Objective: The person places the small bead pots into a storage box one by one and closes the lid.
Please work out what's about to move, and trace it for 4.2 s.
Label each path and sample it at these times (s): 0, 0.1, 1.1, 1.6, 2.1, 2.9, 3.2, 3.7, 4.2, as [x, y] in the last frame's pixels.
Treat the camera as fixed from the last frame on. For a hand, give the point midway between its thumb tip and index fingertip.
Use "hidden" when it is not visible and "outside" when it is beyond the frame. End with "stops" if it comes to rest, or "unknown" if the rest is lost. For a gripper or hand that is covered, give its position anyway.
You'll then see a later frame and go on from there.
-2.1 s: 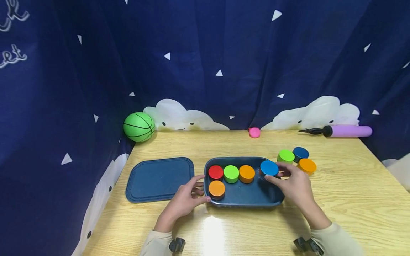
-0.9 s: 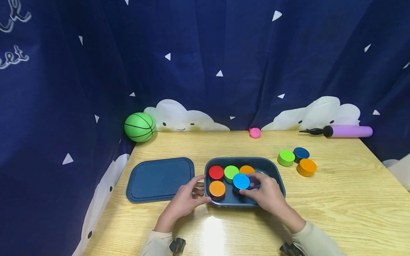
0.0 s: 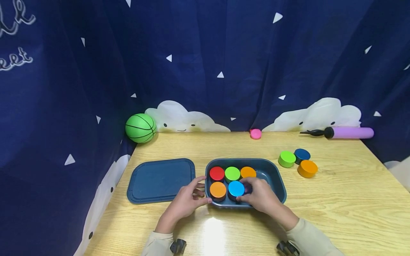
orange bead pot: [307, 169] [307, 169] [307, 169] [307, 169] [307, 169] [309, 169] [308, 169] [305, 166] [290, 168]
right hand: [240, 190] [239, 191] [250, 177] [283, 164] [306, 163] [310, 166] [309, 166] [306, 164] [290, 167]

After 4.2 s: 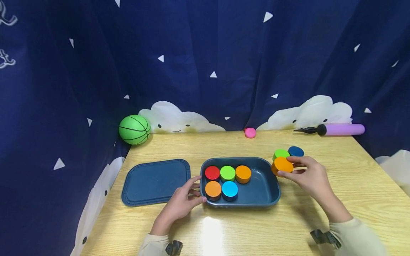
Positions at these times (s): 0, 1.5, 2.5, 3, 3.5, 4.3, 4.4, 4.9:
orange bead pot: [283, 166] [247, 190] stops
right hand: [284, 165] [249, 189] [248, 191] [254, 183] [282, 169] [291, 161] [291, 160] [288, 158]

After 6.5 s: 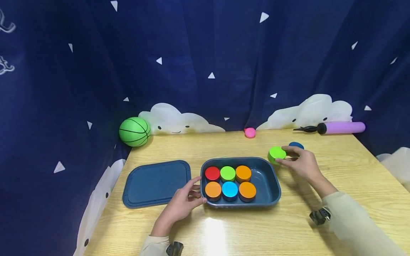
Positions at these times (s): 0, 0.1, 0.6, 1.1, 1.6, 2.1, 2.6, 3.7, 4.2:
green bead pot: [277, 155] [276, 155] [266, 159] [263, 163] [261, 167] [260, 169] [259, 172] stops
right hand: [281, 154] [279, 153] [269, 157] [264, 162] [263, 167] [263, 169] [261, 171] [271, 159] [293, 147]

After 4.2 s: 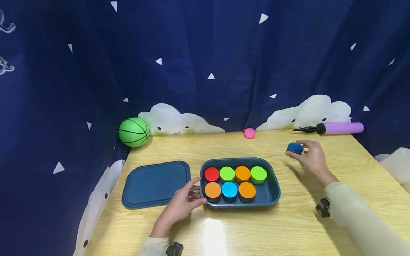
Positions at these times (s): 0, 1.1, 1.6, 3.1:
dark blue bead pot: [295, 149] [294, 149] [294, 151] [269, 182]
right hand: [293, 147] [296, 148] [296, 149] [271, 181]

